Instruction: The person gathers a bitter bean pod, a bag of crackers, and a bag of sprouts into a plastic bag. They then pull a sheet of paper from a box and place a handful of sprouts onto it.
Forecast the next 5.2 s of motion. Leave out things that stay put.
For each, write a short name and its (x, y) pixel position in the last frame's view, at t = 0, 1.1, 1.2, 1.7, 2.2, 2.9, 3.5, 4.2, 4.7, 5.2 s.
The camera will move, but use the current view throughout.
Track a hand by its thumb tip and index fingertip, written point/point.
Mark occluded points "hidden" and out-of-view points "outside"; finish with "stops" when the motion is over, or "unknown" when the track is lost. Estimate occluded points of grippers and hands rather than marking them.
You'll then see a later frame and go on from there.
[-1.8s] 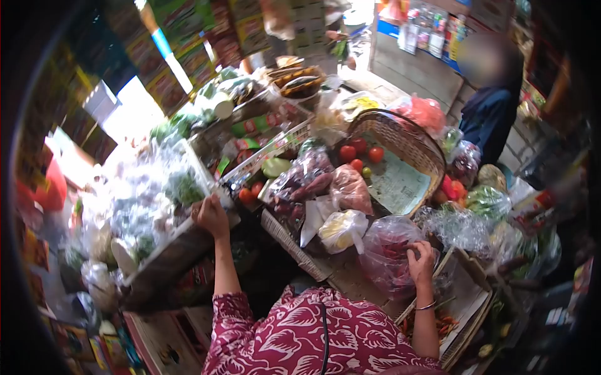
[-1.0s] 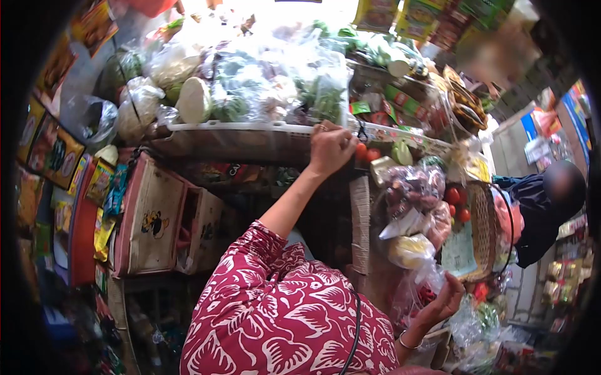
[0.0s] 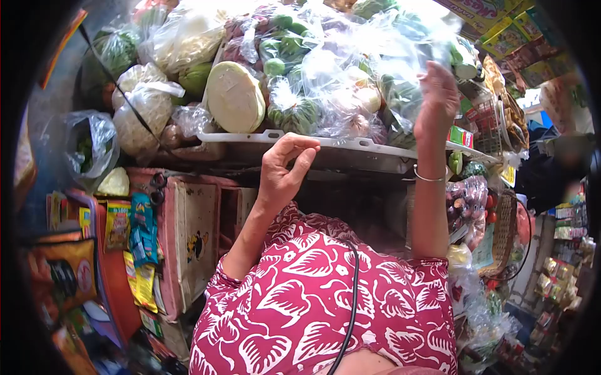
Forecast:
clear plastic bag: (399, 66) (377, 77) (356, 81) (385, 64) (391, 66) (392, 69) (386, 55) (478, 113) (359, 158) (339, 167)
left hand: (311, 148)/(316, 141) (211, 161)/(271, 150) (300, 129)/(321, 122) (348, 142)/(349, 134) (348, 141)/(351, 134) (351, 134)/(358, 112) (351, 128)/(351, 119) (351, 134)/(355, 123) (325, 137)/(332, 120) (324, 129)/(326, 116)
right hand: (430, 68)/(429, 61) (373, 103)/(380, 93) (354, 100)/(367, 87) (373, 99)/(379, 94) (382, 100)/(390, 94) (378, 101)/(381, 95) (380, 76)/(379, 71) (435, 108)/(420, 95) (346, 147)/(347, 119) (343, 148)/(343, 119)

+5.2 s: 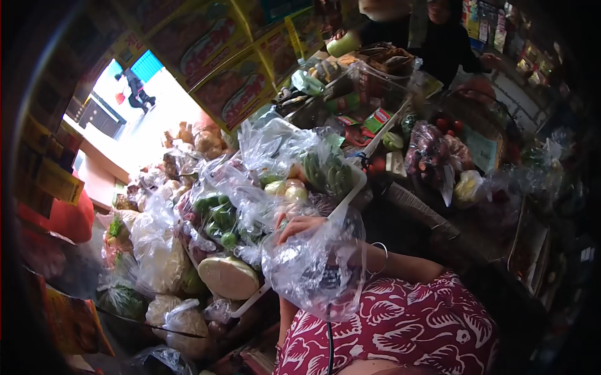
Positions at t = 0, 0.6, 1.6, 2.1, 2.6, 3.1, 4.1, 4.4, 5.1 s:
clear plastic bag: (315, 262) (284, 213) (294, 224) (296, 217) (299, 221) (292, 209) stops
left hand: (288, 248)/(284, 236) (382, 254)/(381, 246) (384, 252)/(384, 245) (381, 254)/(383, 248) (385, 255)/(389, 249) (384, 261)/(386, 249) (414, 239)/(416, 228) (409, 225)/(408, 213) (404, 225)/(404, 211)
right hand: (302, 254)/(284, 241) (311, 201)/(310, 190) (315, 206)/(307, 193) (314, 206)/(307, 194) (309, 206)/(305, 195) (476, 207)/(482, 195) (514, 217)/(526, 206) stops

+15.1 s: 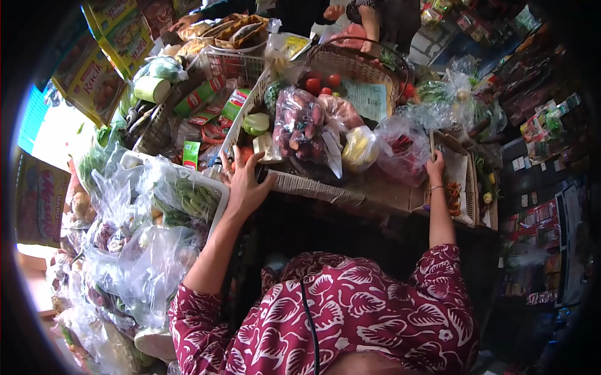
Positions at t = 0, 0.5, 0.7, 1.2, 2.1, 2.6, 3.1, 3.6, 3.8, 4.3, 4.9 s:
green bitter bean pod: (390, 64) (390, 64) (390, 64) (390, 64) (390, 64) (390, 64) (387, 53) (388, 63) (387, 68) (347, 103) (284, 161)
left hand: (273, 175)/(261, 152) (274, 175)/(261, 151) (274, 175)/(260, 151) (274, 175)/(260, 152) (273, 176)/(260, 150) (274, 176)/(261, 151) (275, 175)/(262, 152) (275, 175)/(264, 152) (275, 175)/(265, 150) (279, 156)/(294, 151) (283, 165)/(287, 151)
right hand: (428, 155)/(433, 148) (429, 155)/(435, 147) (429, 155)/(435, 147) (428, 153)/(435, 147) (375, 58)/(375, 61) (382, 52)/(379, 56) (373, 53)/(371, 53) (376, 60)/(374, 61) (385, 69)/(382, 68) (368, 174)/(362, 133) (304, 209)/(299, 208)

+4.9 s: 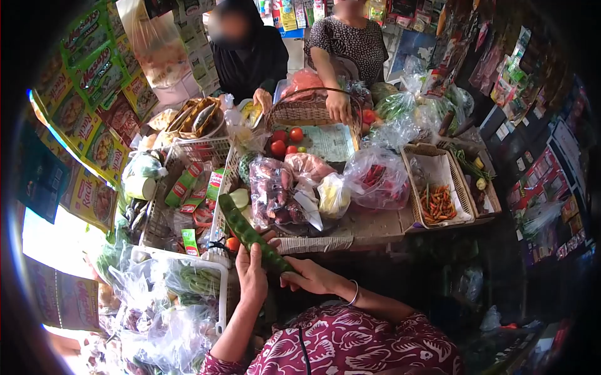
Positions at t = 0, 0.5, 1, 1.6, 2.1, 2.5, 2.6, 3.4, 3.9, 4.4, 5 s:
green bitter bean pod: (254, 239) (293, 228) (343, 190) (343, 170) (342, 164) (345, 163) (345, 164) (340, 171) (359, 137) (373, 146) (370, 138)
left hand: (255, 241)/(258, 227) (264, 224)/(265, 209) (316, 190)/(312, 178) (307, 161)/(312, 153) (310, 157)/(313, 148) (336, 157)/(332, 152) (335, 158)/(332, 154) (317, 163)/(319, 158) (321, 164)/(298, 150) (190, 241)/(178, 239) (189, 237)/(181, 234)
right hand: (285, 272)/(283, 271) (340, 237)/(338, 231) (385, 195)/(376, 185) (382, 178)/(374, 171) (376, 170)/(370, 167) (375, 167)/(363, 172) (373, 169)/(363, 173) (373, 176)/(366, 178) (384, 145)/(379, 145) (396, 133)/(391, 132) (390, 150)/(390, 144)

